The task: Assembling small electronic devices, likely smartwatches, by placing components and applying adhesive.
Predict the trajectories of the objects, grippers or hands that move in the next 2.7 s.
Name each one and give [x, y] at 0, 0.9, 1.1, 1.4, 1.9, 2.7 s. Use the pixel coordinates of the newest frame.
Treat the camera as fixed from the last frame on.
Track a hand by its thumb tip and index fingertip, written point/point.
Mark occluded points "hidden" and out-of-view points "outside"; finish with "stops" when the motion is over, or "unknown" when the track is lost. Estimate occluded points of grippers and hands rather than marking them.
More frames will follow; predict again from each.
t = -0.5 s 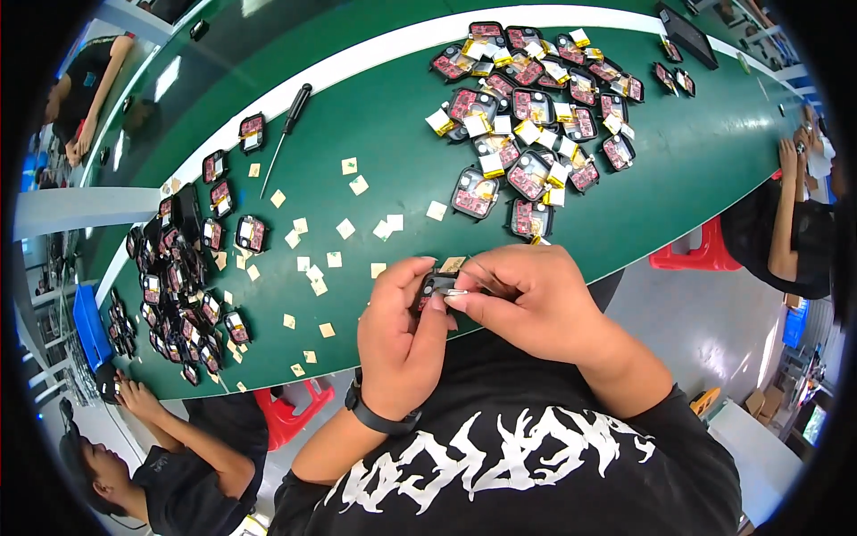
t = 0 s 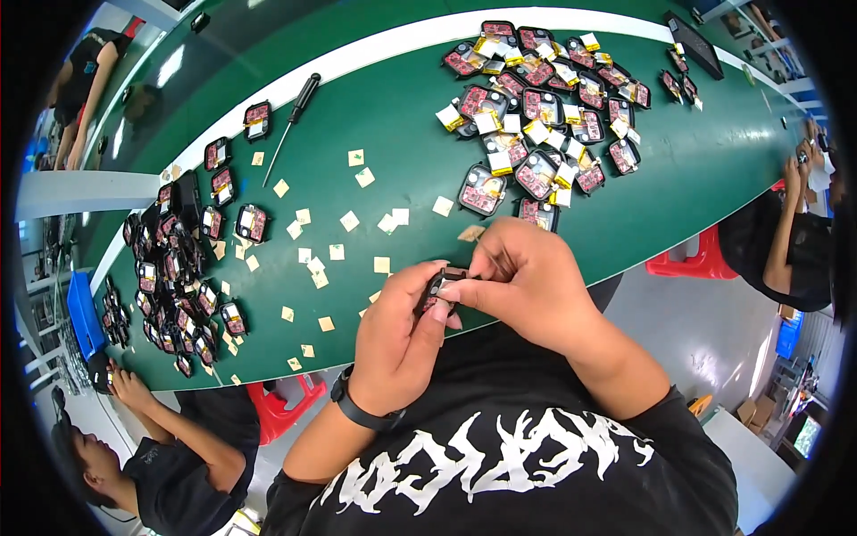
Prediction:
black device casing with red circuit board and battery: [446, 285] [437, 281] [440, 283] [438, 311] [294, 303] hidden
black device casing with red circuit board and battery: [537, 214] [537, 214] [535, 216] [537, 213] [548, 212] [368, 304]
thin metal hand tool: hidden hidden [565, 207] [562, 200] [590, 210] [427, 370]
left hand: [439, 307]/[437, 264] [438, 297]/[440, 249] [438, 300]/[443, 250] [415, 336]/[431, 268] [290, 317]/[278, 288] [285, 326]/[315, 279]
right hand: [451, 289]/[470, 279] [535, 219]/[545, 185] [538, 207]/[547, 178] [547, 198]/[549, 182] [577, 208]/[572, 190] [415, 334]/[394, 323]

